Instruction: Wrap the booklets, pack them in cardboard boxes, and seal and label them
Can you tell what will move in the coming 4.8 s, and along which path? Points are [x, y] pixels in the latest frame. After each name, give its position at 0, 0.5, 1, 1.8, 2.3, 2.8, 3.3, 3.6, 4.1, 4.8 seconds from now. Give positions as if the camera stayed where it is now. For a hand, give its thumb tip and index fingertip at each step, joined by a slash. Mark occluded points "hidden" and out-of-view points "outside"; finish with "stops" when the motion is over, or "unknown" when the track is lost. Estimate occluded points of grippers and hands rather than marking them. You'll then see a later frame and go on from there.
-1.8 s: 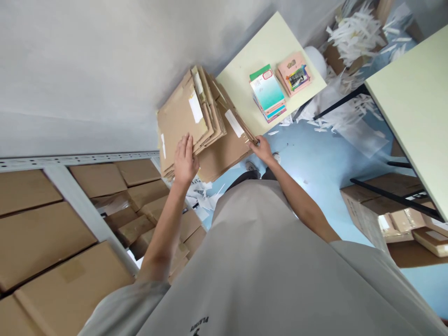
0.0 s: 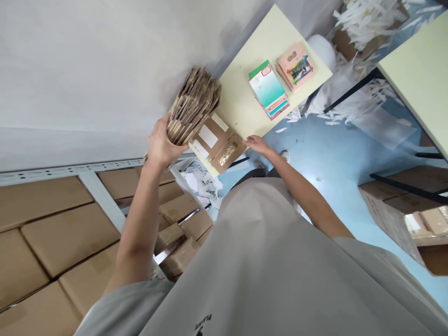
stack of flattened cardboard boxes: [189, 107] [192, 115] [207, 127] [206, 123] [196, 119] [206, 126] [204, 126] [206, 127] [209, 129] [205, 127]
left hand: [187, 146]/[170, 113] [192, 147]/[175, 120] [230, 168]/[222, 148] [220, 163]/[204, 147] [203, 160]/[188, 139] [225, 162]/[213, 144] [222, 158]/[211, 141] [236, 162]/[227, 148] [236, 161]/[231, 149] [224, 158]/[226, 149]
right hand: [242, 141]/[245, 141] [220, 124]/[225, 127] [246, 150]/[246, 144] [235, 150]/[232, 148] [244, 148]/[249, 151] [236, 146]/[243, 152] [249, 152]/[247, 151] [256, 149]/[253, 151] [238, 157]/[242, 162] [218, 155]/[222, 152]

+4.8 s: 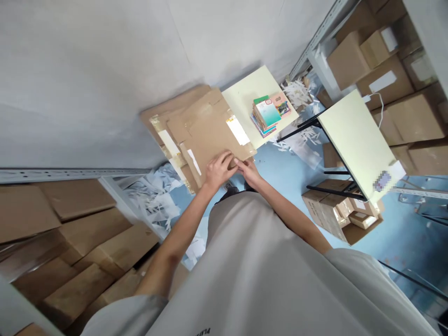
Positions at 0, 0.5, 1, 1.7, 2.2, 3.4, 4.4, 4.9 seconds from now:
stack of flattened cardboard boxes: [202, 135] [199, 138] [197, 127] stops
teal and white booklet: [268, 113] [268, 113] [268, 113] [263, 114] [282, 104] [401, 120] [415, 120] [394, 129]
left hand: [235, 164]/[234, 156] [226, 165]/[233, 157] [263, 130]/[259, 123] [261, 122]/[255, 120] [277, 113]/[272, 114] [404, 117]/[384, 122] [419, 116]/[396, 122] [390, 128]/[394, 124]
right hand: [233, 159]/[234, 158] [252, 160]/[254, 159] [284, 125]/[282, 126] [270, 121]/[268, 119] [286, 108]/[287, 112] [406, 125]/[390, 125] [421, 123]/[397, 124] [389, 133]/[390, 125]

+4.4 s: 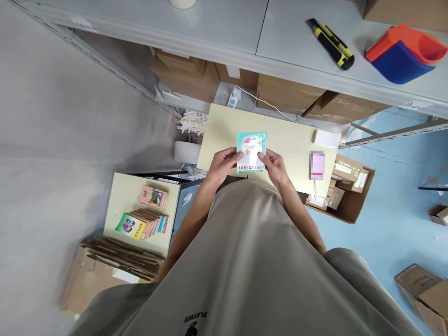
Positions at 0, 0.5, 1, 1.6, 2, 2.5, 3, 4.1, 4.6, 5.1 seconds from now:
teal and white booklet: [251, 152] [249, 163] [255, 141] [264, 146] [253, 155] [251, 155] [253, 157] [253, 153] [234, 159] [223, 126]
left hand: [245, 153]/[246, 153] [248, 160]/[249, 151] [248, 154]/[247, 152] [263, 165]/[260, 159] [245, 158]/[247, 154] [241, 158]/[240, 152] [249, 162]/[246, 156] [242, 150]/[240, 156] [231, 164]/[227, 155] [216, 139]/[218, 129]
right hand: [258, 153]/[250, 151] [253, 163]/[249, 151] [263, 149]/[263, 149] [256, 152]/[257, 153] [260, 157]/[255, 153] [252, 155]/[251, 150] [259, 158]/[255, 151] [272, 146]/[256, 159] [238, 160]/[238, 153] [226, 130]/[229, 126]

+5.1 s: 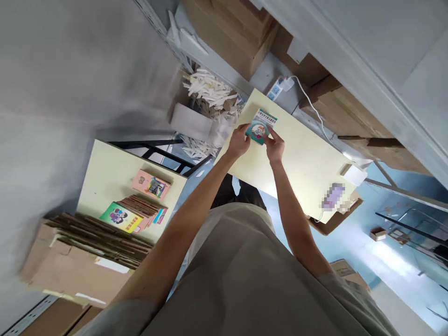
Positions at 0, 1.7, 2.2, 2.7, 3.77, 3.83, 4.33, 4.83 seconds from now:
white foam wrapping sheet: hidden [229, 136] [213, 131] [193, 124] [293, 178] [303, 181] [315, 192] [296, 181]
left hand: [246, 138]/[252, 126] [224, 145]/[224, 144] [218, 143]/[219, 144] [189, 141]/[185, 142] [240, 176]/[232, 173] [244, 178]/[236, 175] [274, 179]/[268, 174] [271, 179]/[259, 168]
right hand: [264, 135]/[266, 128] [234, 131]/[235, 128] [218, 134]/[218, 129] unknown

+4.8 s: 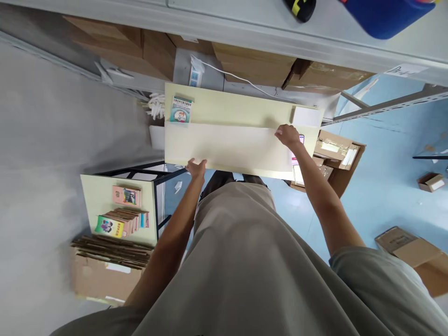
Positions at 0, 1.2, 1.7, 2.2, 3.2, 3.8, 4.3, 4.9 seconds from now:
teal and white booklet: [181, 110] [181, 110] [182, 112] [208, 135] [259, 148] stops
white foam wrapping sheet: [234, 147] [220, 146] [221, 146] [228, 146] [228, 146] [228, 146] [228, 146] [220, 145]
left hand: [213, 155]/[202, 151] [179, 128]/[181, 125] [183, 115]/[177, 110] [207, 132]/[205, 134] [253, 148]/[252, 148] [255, 147]/[252, 148] [255, 147]/[252, 147] [260, 147]/[255, 151]
right hand: [277, 134]/[276, 134] [184, 131]/[186, 139] [189, 130]/[188, 139] unknown

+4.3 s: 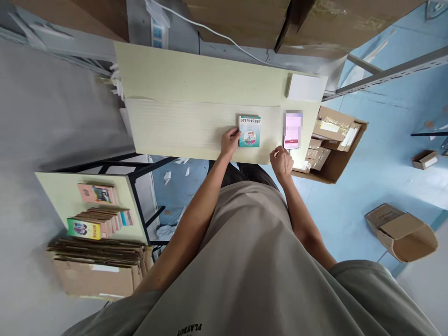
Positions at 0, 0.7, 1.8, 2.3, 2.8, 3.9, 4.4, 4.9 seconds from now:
teal and white booklet: [249, 131] [249, 128] [247, 125] [238, 126] [229, 126] [223, 133] [223, 128] [223, 128]
white foam wrapping sheet: [206, 130] [197, 128] [196, 127] [189, 126] [189, 121] [188, 126] stops
yellow and black utility knife: outside outside outside outside outside outside hidden [245, 17]
left hand: [244, 129]/[241, 130] [249, 130]/[244, 135] [260, 143]/[250, 132] [242, 139]/[237, 133] [229, 142]/[233, 148] [211, 124]/[218, 107] outside [206, 134]/[209, 121]
right hand: [275, 152]/[274, 153] [243, 152]/[238, 151] [247, 117]/[254, 123] [233, 137]/[232, 122] [222, 110]/[233, 109] [228, 121]/[228, 118] unknown

